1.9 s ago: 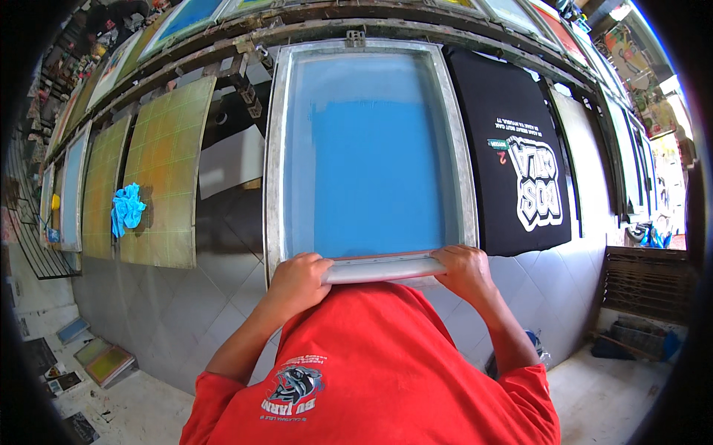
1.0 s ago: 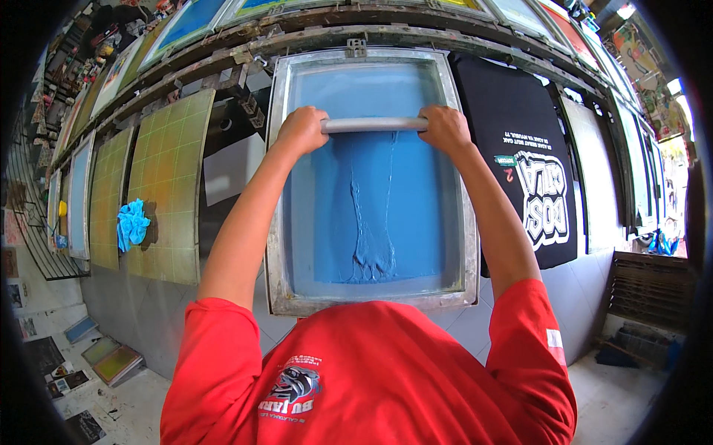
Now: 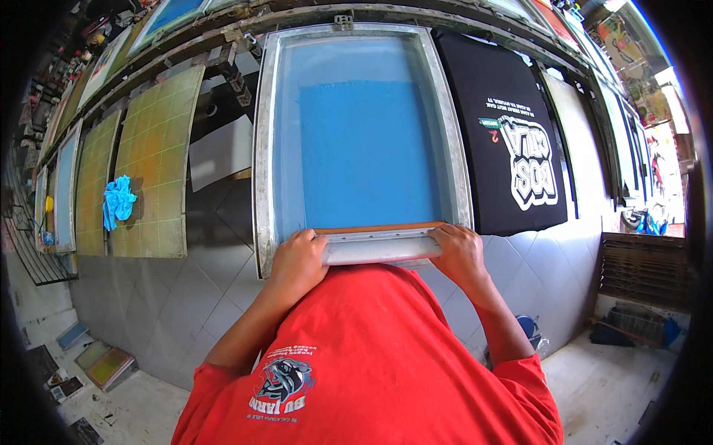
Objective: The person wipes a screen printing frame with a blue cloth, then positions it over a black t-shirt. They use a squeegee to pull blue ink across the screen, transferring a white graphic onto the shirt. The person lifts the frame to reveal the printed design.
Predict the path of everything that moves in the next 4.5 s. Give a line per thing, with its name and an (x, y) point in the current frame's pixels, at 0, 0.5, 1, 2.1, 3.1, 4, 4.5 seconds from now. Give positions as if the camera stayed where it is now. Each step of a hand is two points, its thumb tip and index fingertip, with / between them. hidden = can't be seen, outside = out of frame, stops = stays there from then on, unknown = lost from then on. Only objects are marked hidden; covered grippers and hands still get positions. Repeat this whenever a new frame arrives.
metal squeegee with orange blade: (379, 245) (380, 220) (377, 242) (372, 169) (377, 257) (362, 104) (370, 166)
left hand: (321, 263)/(324, 241) (319, 239)/(321, 219) (315, 254)/(326, 235) (302, 188)/(309, 167) (315, 269)/(324, 249) (309, 123)/(314, 102) (300, 184)/(308, 166)
right hand: (434, 249)/(434, 235) (436, 218)/(433, 207) (435, 243)/(429, 230) (434, 173)/(433, 159) (436, 259)/(431, 246) (409, 109)/(406, 94) (433, 172)/(435, 159)

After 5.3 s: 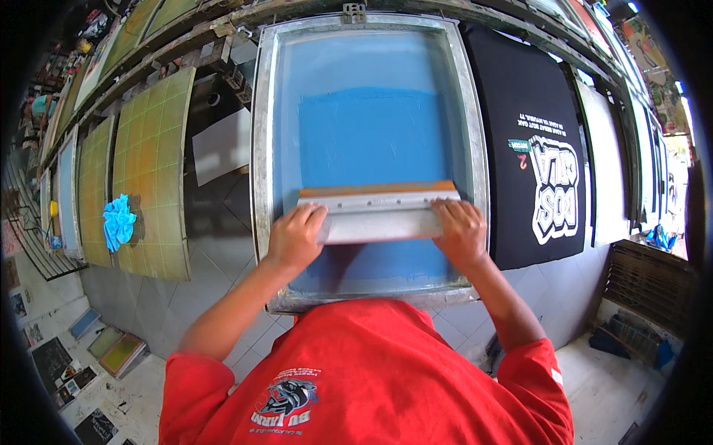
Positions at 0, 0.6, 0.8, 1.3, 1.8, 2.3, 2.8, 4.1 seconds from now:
metal squeegee with orange blade: (379, 214) (376, 116) (384, 244) (379, 265) (376, 129) (386, 240) (383, 290) (422, 299)
screen printing frame with blue mesh: (368, 154) (368, 154) (368, 154) (368, 154) (368, 154) (368, 154) (368, 154) (408, 164)
left hand: (315, 229)/(323, 208) (304, 139)/(307, 123) (310, 263)/(318, 236) (316, 283)/(326, 261) (317, 148)/(320, 126) (314, 262)/(322, 235) (335, 315)/(335, 286) (295, 289)/(295, 281)
right hand: (440, 224)/(436, 204) (442, 131)/(445, 116) (449, 248)/(449, 230) (439, 271)/(436, 256) (431, 136)/(430, 122) (452, 248)/(450, 229) (421, 311)/(434, 286) (525, 267)/(512, 264)

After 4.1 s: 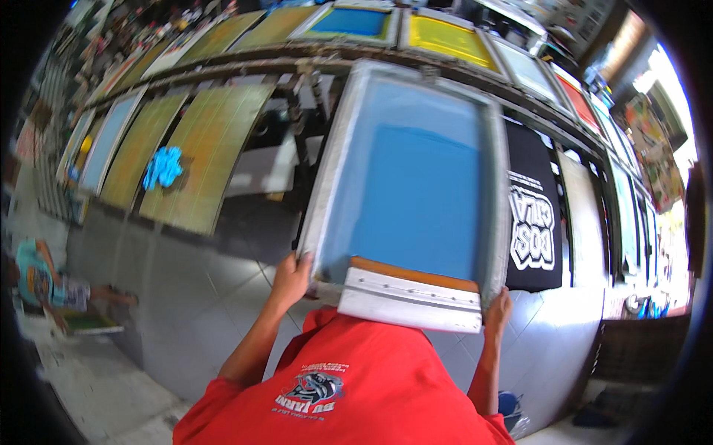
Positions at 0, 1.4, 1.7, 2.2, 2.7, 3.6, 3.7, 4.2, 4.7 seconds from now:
metal squeegee with orange blade: (412, 297) (522, 306) (521, 304) (522, 301) (522, 297) (518, 292) (517, 292) (524, 290) (525, 291)
screen printing frame with blue mesh: (414, 189) (518, 219) (517, 217) (517, 216) (516, 214) (514, 209) stops
left hand: (310, 253)/(308, 255) (460, 281)/(448, 283) (459, 280)/(447, 284) (459, 278)/(447, 283) (460, 277)/(449, 283) (455, 268)/(442, 276) (455, 267)/(443, 275) (463, 268)/(449, 274) (468, 268)/(453, 275)
right hand: (505, 289)/(494, 292) (576, 296)/(564, 300) (574, 292)/(563, 299) (574, 288)/(566, 300) (574, 284)/(566, 298) (568, 280)/(560, 293) (568, 280)/(559, 290) (572, 278)/(563, 289) (573, 277)/(564, 284)

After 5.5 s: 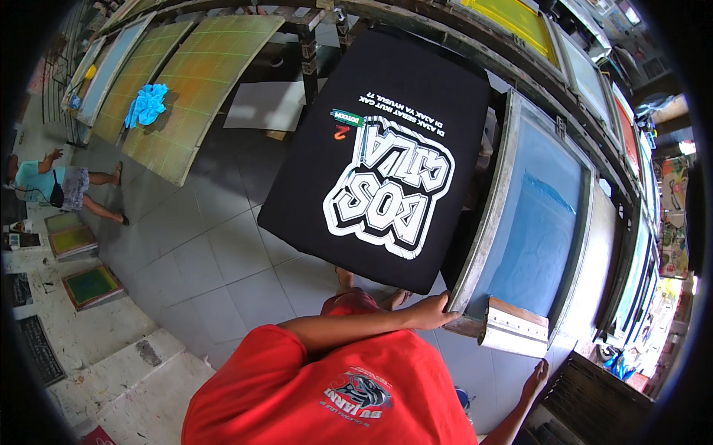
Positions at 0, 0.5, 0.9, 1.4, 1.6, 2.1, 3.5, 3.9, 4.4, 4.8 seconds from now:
metal squeegee with orange blade: (516, 328) (513, 329) (499, 317) (497, 313) (501, 313) (508, 320) (520, 320) (531, 315) (570, 196) (559, 194)
screen printing frame with blue mesh: (534, 222) (524, 230) (510, 218) (509, 214) (514, 216) (524, 219) (513, 219) (527, 230) stops
left hand: (457, 313)/(449, 302) (450, 295)/(441, 291) (442, 280)/(431, 274) (445, 277)/(433, 273) (452, 282)/(440, 273) (460, 290)/(447, 285) (445, 283)/(434, 273) (504, 319)/(512, 295) (544, 186)/(547, 172) (534, 184)/(536, 173)
right hand: (542, 363)/(546, 358) (542, 358)/(551, 352) (547, 333)/(542, 324) (548, 326)/(538, 318) (550, 327)/(540, 318) (556, 336)/(551, 329) (541, 340)/(550, 328) (546, 329)/(552, 318) (585, 221)/(589, 210) (574, 217)/(577, 207)

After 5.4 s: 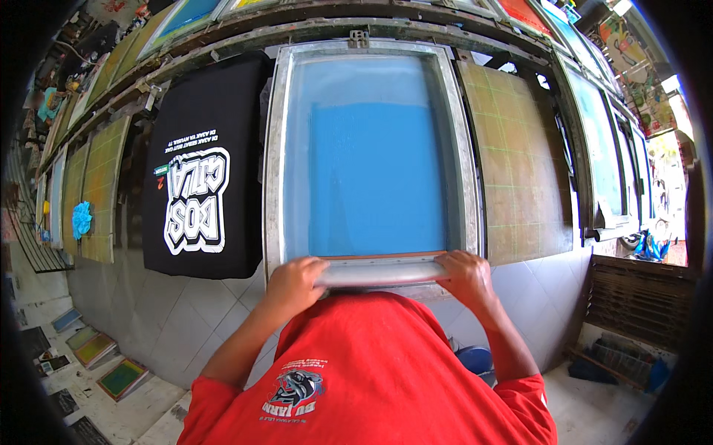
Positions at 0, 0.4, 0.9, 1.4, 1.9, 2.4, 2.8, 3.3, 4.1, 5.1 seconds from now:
metal squeegee with orange blade: (382, 271) (374, 120) (376, 134) (382, 274) (384, 218) (381, 257) (377, 160) (382, 211) (380, 288) (377, 148)
left hand: (322, 286)/(326, 262) (321, 136)/(321, 119) (322, 145)/(322, 135) (323, 291)/(329, 268) (326, 241)/(328, 219) (318, 268)/(329, 250) (322, 177)/(330, 152) (317, 227)/(321, 205) (316, 292)/(327, 279) (319, 161)/(329, 137)
right hand: (441, 274)/(441, 259) (431, 133)/(432, 116) (430, 143)/(431, 129) (437, 274)/(442, 262) (444, 229)/(445, 215) (443, 261)/(438, 245) (434, 168)/(430, 150) (444, 217)/(446, 204) (441, 289)/(437, 276) (431, 156)/(429, 138)

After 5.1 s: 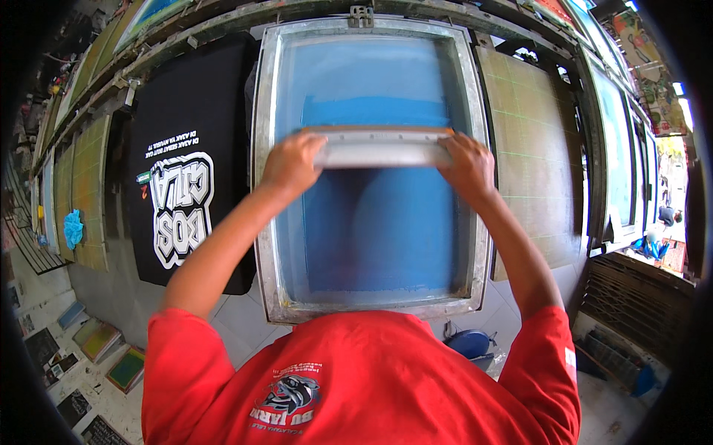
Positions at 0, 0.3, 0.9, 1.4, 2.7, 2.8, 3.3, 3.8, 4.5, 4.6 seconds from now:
metal squeegee with orange blade: (382, 148) (380, 102) (384, 307) (382, 200) (384, 285) (384, 287) (383, 264) (415, 288) (526, 280) (528, 278)
screen printing frame with blue mesh: (371, 167) (371, 167) (371, 167) (371, 167) (371, 167) (371, 167) (378, 164) (416, 170) (541, 178) (543, 178)
left hand: (315, 165)/(325, 138) (319, 117)/(318, 103) (319, 320)/(329, 303) (317, 220)/(324, 195) (337, 319)/(337, 295) (336, 321)/(329, 293) (268, 261)/(266, 263) (291, 298)/(291, 293) (452, 285)/(440, 291) (457, 282)/(445, 287)
right hand: (443, 161)/(443, 142) (443, 121)/(448, 103) (443, 315)/(443, 303) (446, 212)/(447, 196) (426, 312)/(441, 293) (429, 311)/(448, 292) (485, 255)/(475, 260) (516, 271)/(505, 271) (589, 273)/(577, 269) (589, 271)/(577, 267)

